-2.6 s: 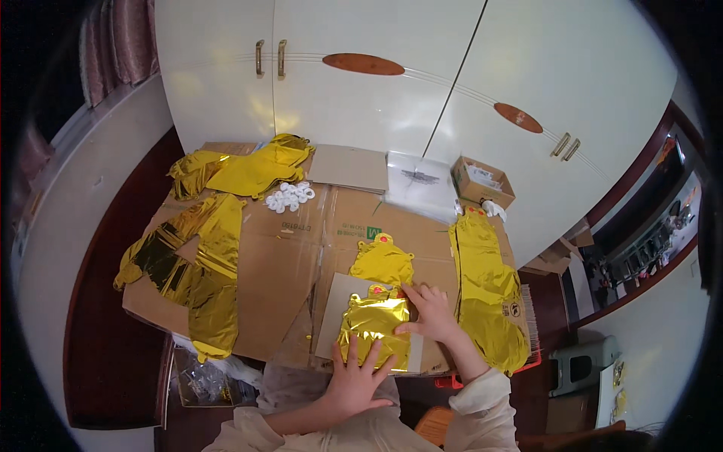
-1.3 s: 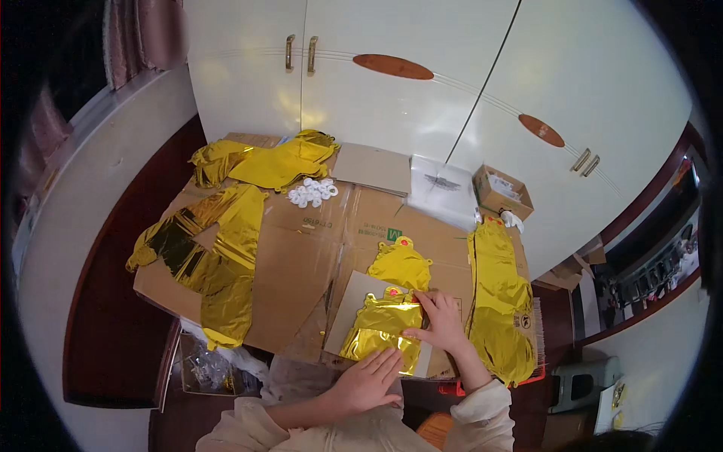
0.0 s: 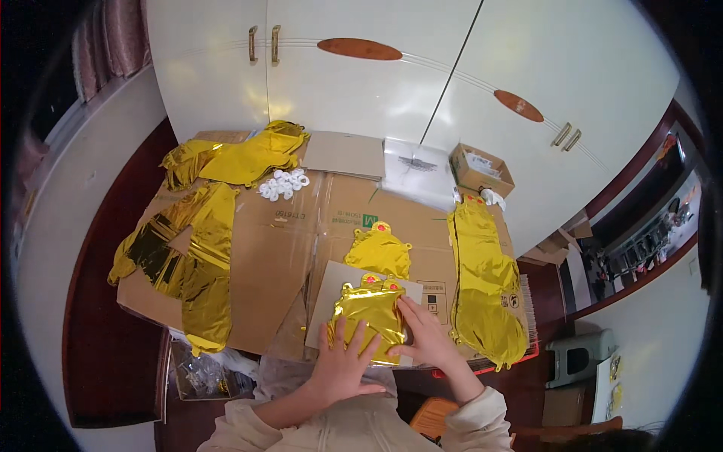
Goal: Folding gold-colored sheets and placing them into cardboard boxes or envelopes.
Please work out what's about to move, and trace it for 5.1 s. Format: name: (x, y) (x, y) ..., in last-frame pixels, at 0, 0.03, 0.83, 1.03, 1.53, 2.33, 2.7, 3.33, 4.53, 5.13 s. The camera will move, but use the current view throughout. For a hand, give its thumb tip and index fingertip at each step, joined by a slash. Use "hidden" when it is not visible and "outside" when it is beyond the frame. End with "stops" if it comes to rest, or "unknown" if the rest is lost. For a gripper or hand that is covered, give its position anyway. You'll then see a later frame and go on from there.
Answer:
gold foil balloon bundle: (372, 302) (371, 302) (370, 303) (369, 303) (370, 302) (371, 300) (373, 301) (370, 297) (359, 292) (359, 293)
printed FALL card with gray back: (366, 314) (366, 314) (366, 314) (366, 314) (366, 314) (366, 314) (366, 311) (459, 244) (454, 283) (453, 285)
left hand: (382, 389)/(378, 338) (381, 388)/(375, 337) (327, 378)/(329, 356) (329, 377)/(329, 350) (343, 367)/(330, 331) (379, 394)/(385, 351) (378, 394)/(386, 354) (385, 401)/(392, 355) (362, 398)/(371, 355) (363, 399)/(372, 354)
right hand: (389, 356)/(400, 301) (389, 354)/(400, 300) (389, 346)/(384, 314) (389, 346)/(385, 315) (389, 347)/(386, 314) (407, 307)/(418, 269) (413, 288)/(413, 281) (511, 259)/(507, 255) (447, 339)/(446, 324) (403, 332)/(389, 315)

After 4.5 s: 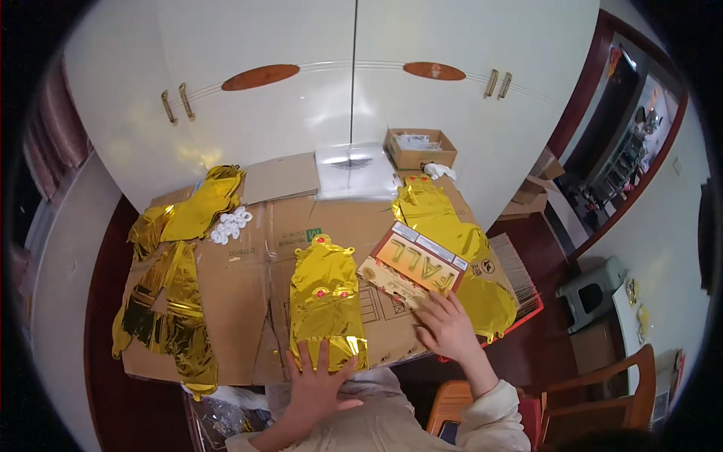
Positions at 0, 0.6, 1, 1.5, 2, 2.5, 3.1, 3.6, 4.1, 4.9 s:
gold foil balloon bundle: (325, 304) (334, 298) (336, 296) (337, 296) (340, 295) (337, 294) (332, 294) (328, 297) (318, 303) (289, 294)
printed FALL card with gray back: (413, 269) (415, 271) (415, 271) (415, 271) (415, 271) (415, 271) (415, 271) (415, 271) (417, 265) (362, 324)
left hand: (359, 404)/(354, 361) (359, 404)/(354, 360) (359, 405)/(354, 360) (358, 405)/(352, 362) (358, 405)/(352, 362) (357, 405)/(353, 361) (355, 407)/(354, 362) (355, 407)/(356, 361) (364, 402)/(356, 358) (281, 365)/(269, 330)
right hand: (424, 326)/(417, 312) (378, 331)/(359, 318) (381, 332)/(361, 315) (384, 336)/(364, 324) (383, 358)/(365, 351) (382, 355)/(365, 346) (377, 329)/(363, 318) (372, 298)/(360, 283) (389, 298)/(387, 268) (394, 377)/(386, 365)

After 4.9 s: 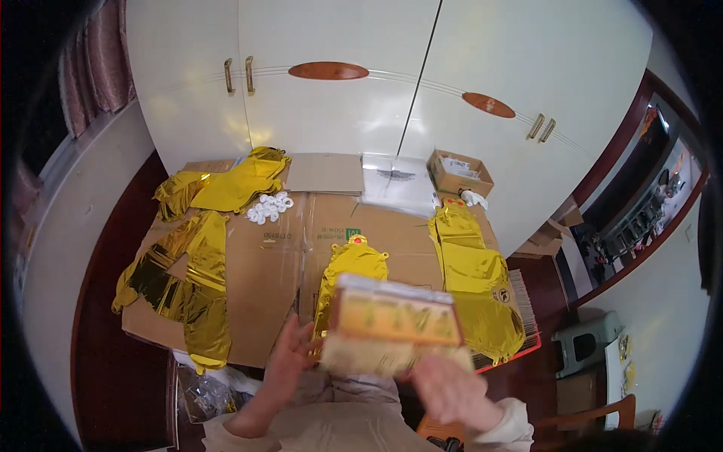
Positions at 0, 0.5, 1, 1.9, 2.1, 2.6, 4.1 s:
gold foil balloon bundle: (354, 266) (354, 266) (354, 266) (354, 266) (356, 272) (356, 269) (350, 322)
printed FALL card with gray back: (395, 327) (344, 380) (345, 361) (348, 340) (348, 340) (348, 337) (350, 334)
left hand: (306, 353)/(296, 317) (309, 358)/(299, 322) (311, 342)/(313, 326) (354, 377)/(358, 335) (354, 378)/(358, 334) (358, 377)/(360, 333) (358, 373)/(360, 328)
right hand: (420, 379)/(417, 366) (370, 427)/(350, 411) (369, 397)/(369, 366) (379, 326)/(385, 303) (381, 273)/(391, 257) (370, 268)/(373, 257) (379, 337)/(367, 328)

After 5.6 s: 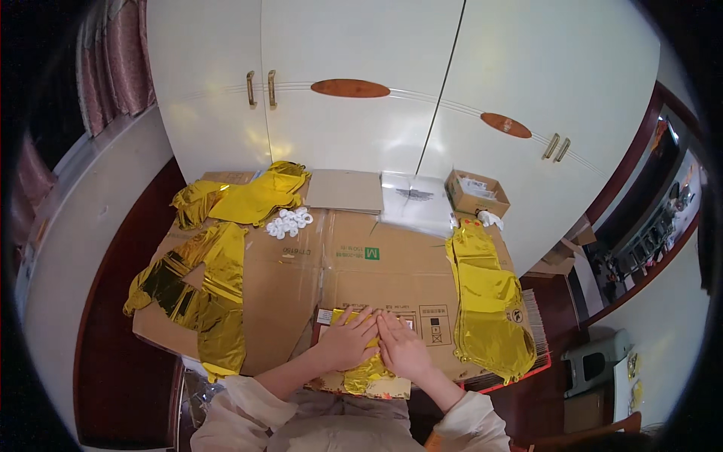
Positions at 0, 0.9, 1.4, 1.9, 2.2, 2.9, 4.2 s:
left hand: (375, 351)/(378, 321) (362, 365)/(347, 321) (371, 346)/(383, 324) (377, 357)/(392, 337) (379, 367)/(394, 346) (377, 344)/(388, 326) (377, 390)/(393, 363)
right hand: (381, 342)/(382, 317) (380, 369)/(383, 338) (378, 386)/(379, 352) (373, 404)/(381, 369) (373, 403)/(384, 367) (379, 398)/(390, 346) (378, 397)/(392, 343)

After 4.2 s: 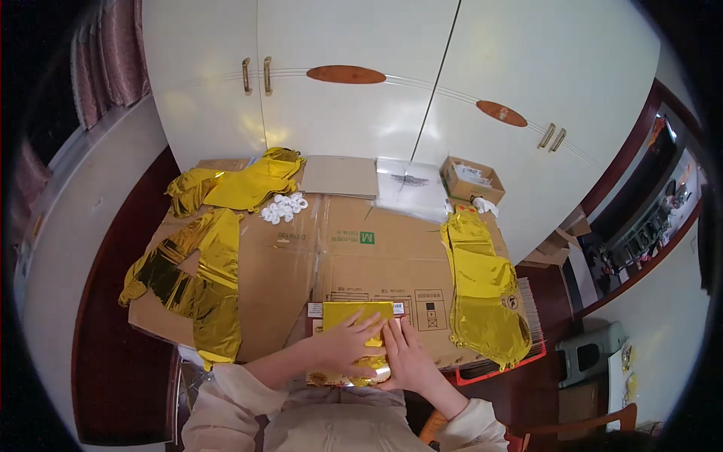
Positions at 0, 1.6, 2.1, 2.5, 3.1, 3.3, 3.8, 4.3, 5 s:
gold foil balloon bundle: (358, 338) (358, 336) (367, 328) (368, 326) (362, 336) (364, 335) (355, 336) (358, 334) (360, 305)
printed FALL card with gray back: (357, 344) (357, 344) (357, 346) (380, 365) (453, 309) (447, 309) stops
left hand: (373, 376)/(388, 349) (328, 358)/(348, 328) (333, 338)/(349, 327) (331, 335)/(352, 324) (331, 342)/(351, 334) (331, 341)/(351, 334) (333, 341)/(349, 333) (339, 342)/(350, 334) (347, 264)/(354, 257)
right hand: (374, 383)/(387, 328) (378, 360)/(370, 341) (376, 388)/(366, 368) (412, 389)/(406, 385) (476, 347)/(470, 335) (448, 353)/(445, 334) (372, 338)/(368, 313) (376, 343)/(372, 310) (378, 267)/(374, 250)

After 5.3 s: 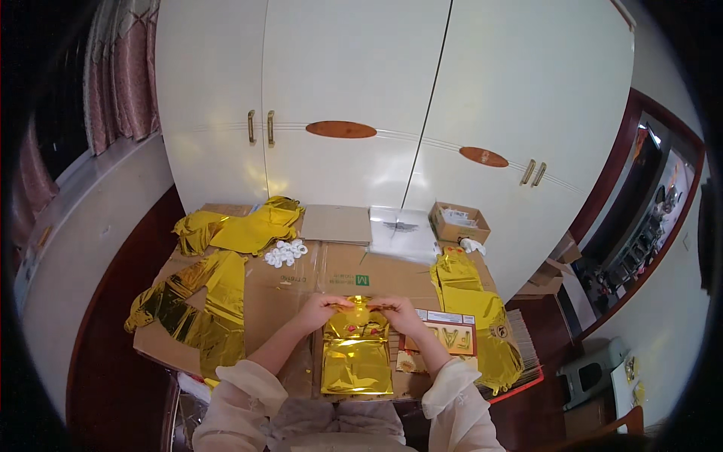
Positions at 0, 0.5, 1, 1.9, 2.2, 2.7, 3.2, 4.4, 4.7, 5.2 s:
gold foil balloon bundle: (357, 347) (355, 351) (358, 338) (356, 361) (353, 362) (352, 364) (349, 353) (350, 331) (348, 345) (346, 346)
printed FALL card with gray back: (439, 341) (439, 341) (439, 341) (439, 341) (439, 341) (436, 340) (434, 366) (353, 365) stops
left hand: (339, 308)/(351, 305) (340, 309)/(340, 296) (345, 304)/(346, 298) (340, 352)/(341, 348) (338, 367)/(346, 358) (334, 354)/(344, 343) (332, 325)/(340, 317) (326, 341)/(335, 331) (326, 358)/(336, 350) (321, 373)/(334, 356)
right hand: (380, 311)/(368, 305) (388, 316)/(368, 309) (389, 309)/(387, 276) (378, 364)/(375, 348) (366, 386)/(368, 365) (396, 382)/(414, 340) (433, 398)/(430, 385) (343, 409)/(330, 388) stops

